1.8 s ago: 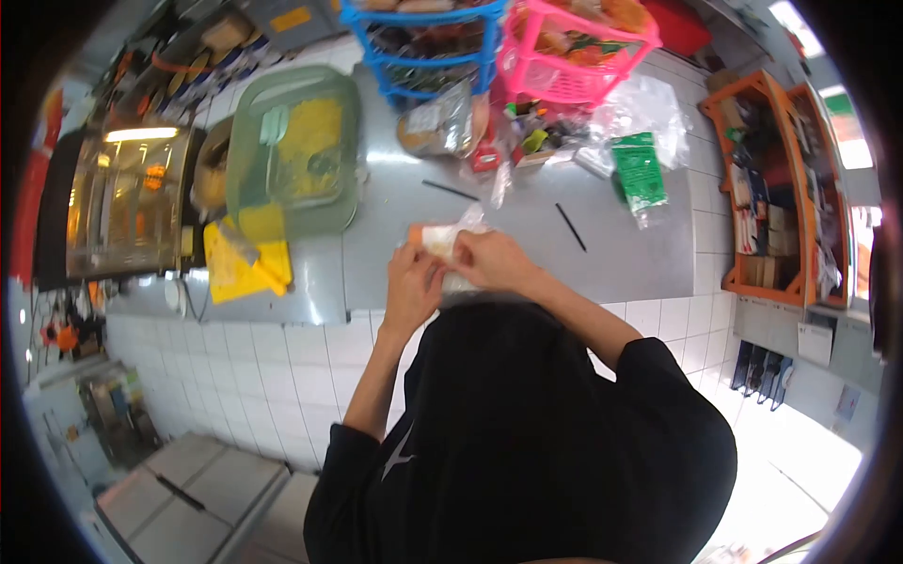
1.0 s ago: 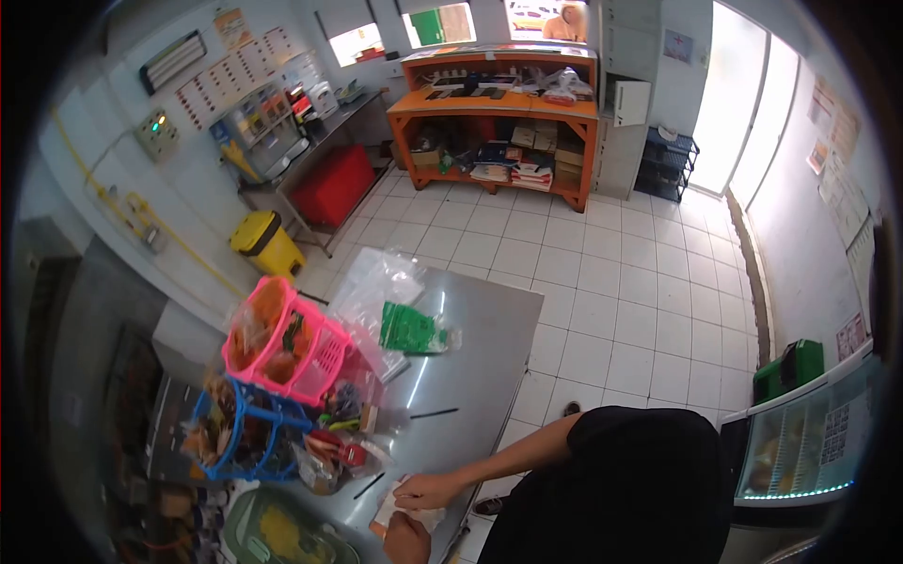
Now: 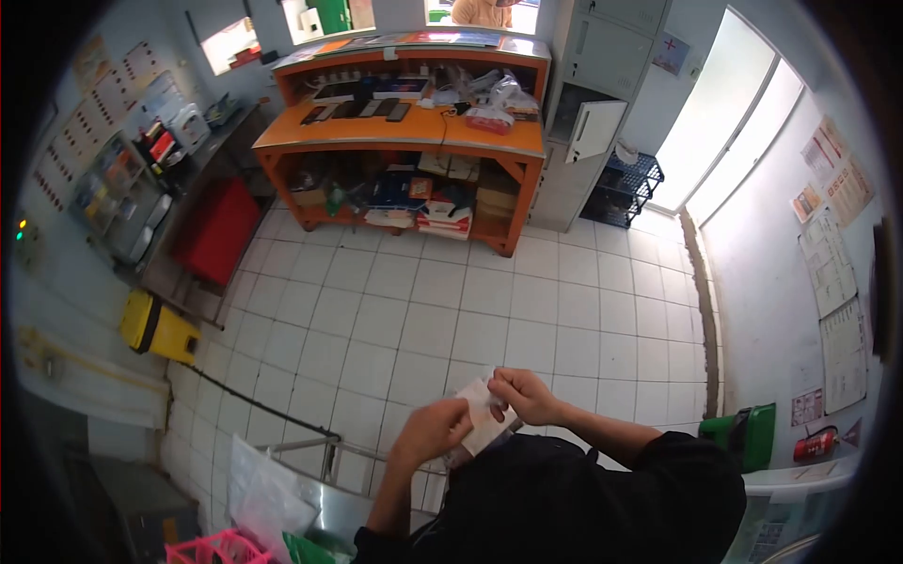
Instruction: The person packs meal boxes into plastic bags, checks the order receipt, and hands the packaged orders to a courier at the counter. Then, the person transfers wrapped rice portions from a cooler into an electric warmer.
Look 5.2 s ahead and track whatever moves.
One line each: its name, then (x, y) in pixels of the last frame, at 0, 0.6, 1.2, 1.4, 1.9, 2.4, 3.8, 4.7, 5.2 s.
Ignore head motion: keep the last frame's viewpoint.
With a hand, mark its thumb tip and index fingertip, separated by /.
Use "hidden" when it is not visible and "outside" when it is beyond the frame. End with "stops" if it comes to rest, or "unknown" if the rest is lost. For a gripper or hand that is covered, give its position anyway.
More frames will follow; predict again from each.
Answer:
clear bag with cream-topped meal boxes: (480, 419) (427, 134) (416, 96) (415, 97) (422, 107) stops
left hand: (466, 416)/(457, 418) (388, 317)/(394, 326) (310, 122)/(310, 119) (314, 101)/(311, 98) (325, 97)/(320, 94) (336, 92)/(334, 91) (442, 67)/(440, 78) (439, 71)/(445, 71) (385, 100)/(381, 111)
right hand: (491, 385)/(500, 402) (439, 100)/(440, 109) (425, 70)/(426, 75) (429, 71)/(429, 75) (439, 79)/(443, 84) (490, 96)/(502, 97) (474, 116)/(478, 114) (516, 99)/(526, 97) (531, 92)/(534, 90)

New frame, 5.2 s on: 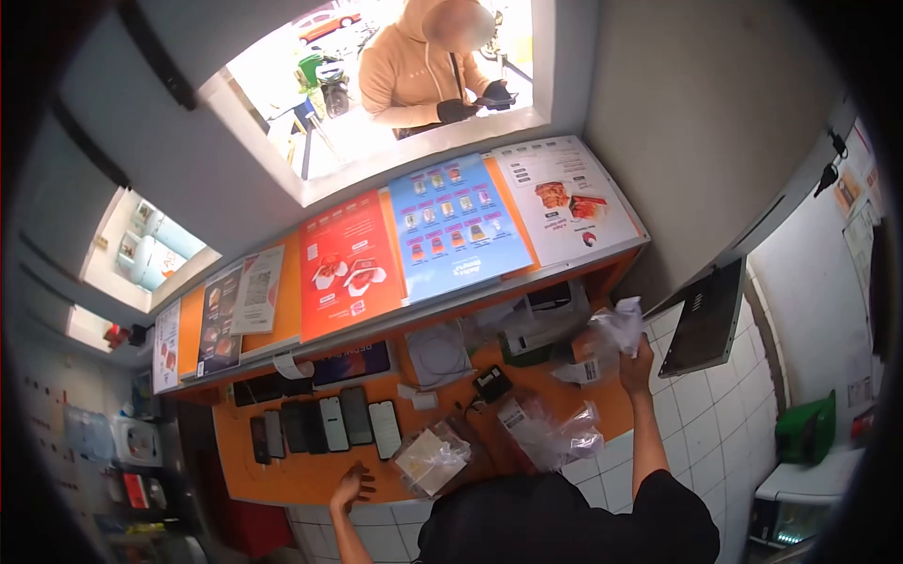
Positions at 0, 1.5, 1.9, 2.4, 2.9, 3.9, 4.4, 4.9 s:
clear bag with orange and white meal box: (595, 352) (437, 168) (479, 153) hidden hidden hidden hidden hidden
left hand: (359, 457)/(367, 467) (359, 472)/(364, 470) (399, 479)/(403, 479) (423, 507)/(456, 487) outside unknown
right hand: (622, 343)/(625, 330) (430, 159)/(433, 128) (506, 156)/(507, 146) outside/(518, 548) outside unknown

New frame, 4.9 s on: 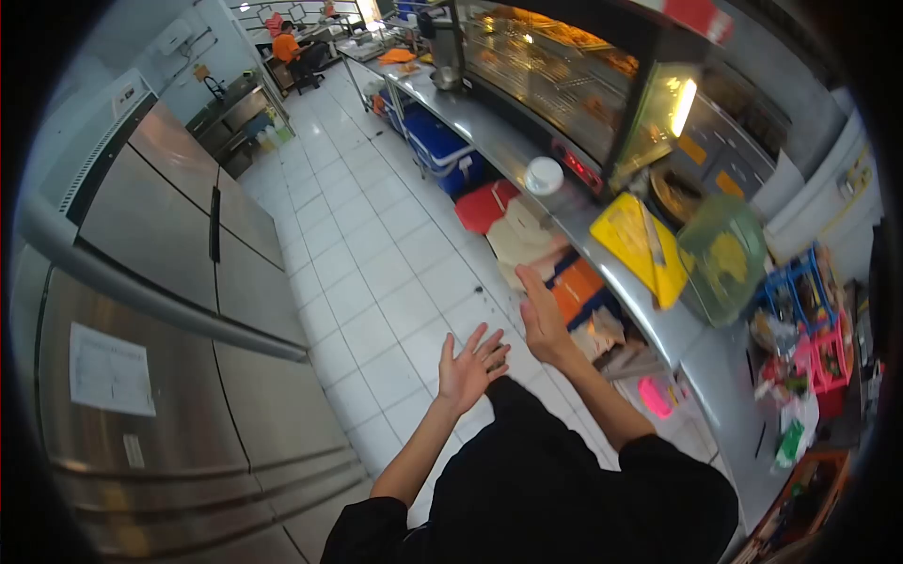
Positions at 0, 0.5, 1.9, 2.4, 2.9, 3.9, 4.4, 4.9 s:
rice portion in red-printed wrapper: hidden hidden (481, 36) (481, 36) (478, 33) (430, 19) (449, 89) (453, 86)
left hand: (451, 335)/(488, 328) (347, 151)/(366, 144) outside unknown
right hand: (507, 316)/(507, 284) (355, 135)/(352, 121) outside unknown

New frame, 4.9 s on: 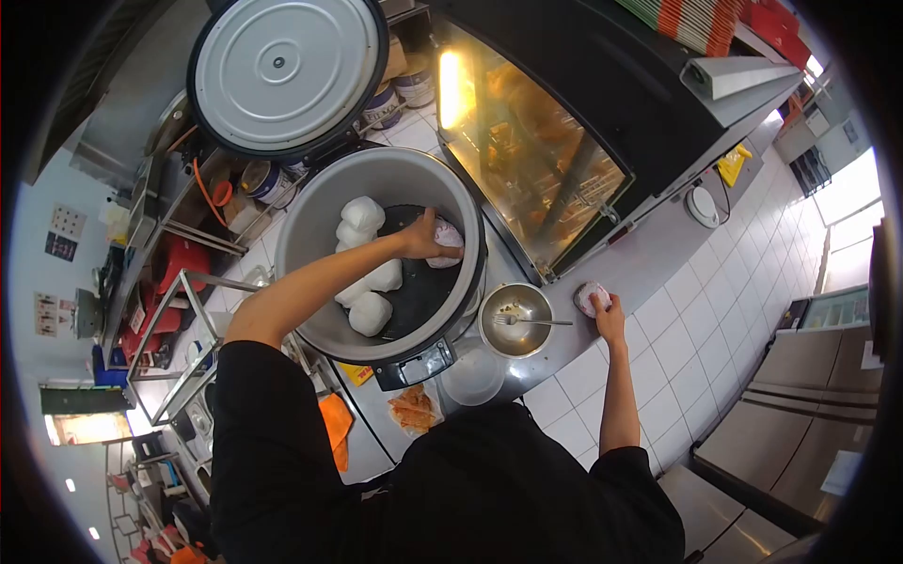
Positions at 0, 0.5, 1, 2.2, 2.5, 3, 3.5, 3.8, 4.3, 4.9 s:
pair of rice portions in red-printed wrappers: (444, 243) (419, 267) (586, 372) (592, 292) stops
blue cooler lid: hidden hidden hidden (360, 443) (360, 443) (330, 431) (363, 419) (367, 429) (384, 440) (384, 440)
left hand: (460, 258)/(440, 210) (432, 285)/(426, 243) (605, 383)/(582, 348) (380, 515)/(385, 513) (365, 506)/(369, 503) (345, 458)/(330, 455) (344, 458)/(332, 456) (350, 483)/(346, 476) (351, 489)/(345, 485) (400, 520)/(402, 518)
right hand: (595, 294)/(607, 291) (635, 311)/(635, 306) (608, 390)/(591, 362) (523, 420)/(532, 413) (371, 462)/(373, 466) (348, 450)/(346, 452) (379, 439)/(367, 450) (361, 444)/(356, 441) (366, 416)/(360, 400) (369, 421)/(365, 406)

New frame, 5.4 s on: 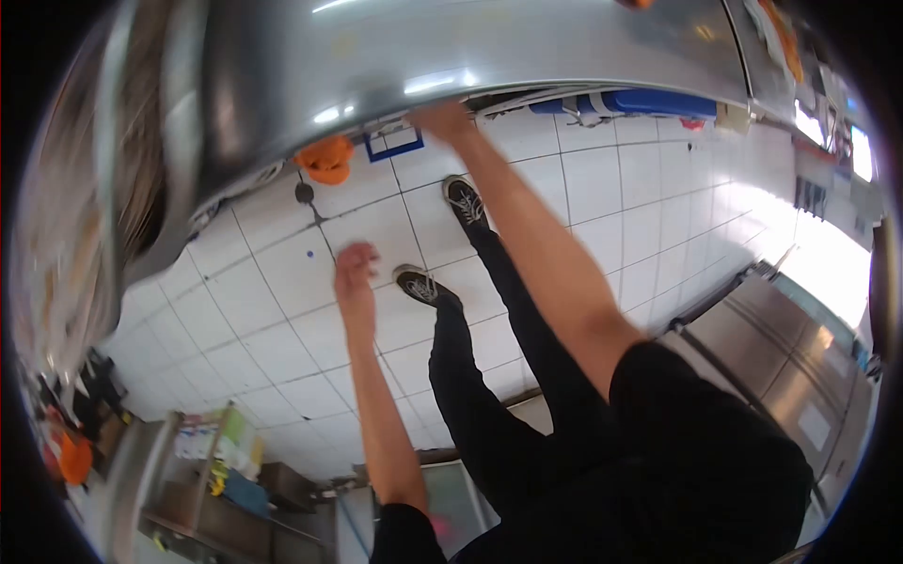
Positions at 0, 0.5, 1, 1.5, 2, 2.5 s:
pair of rice portions in red-printed wrappers: hidden (509, 298) (532, 281) (635, 308) (860, 243) (861, 203)
left hand: (362, 253)/(368, 245) (424, 36)/(412, 44) (395, 28)/(396, 43) (347, 50)/(383, 71) unknown
right hand: (383, 100)/(393, 71) (528, 295)/(498, 278) (558, 281)/(524, 257) (662, 295)/(624, 283) (868, 247)/(856, 210) (867, 212)/(856, 182)

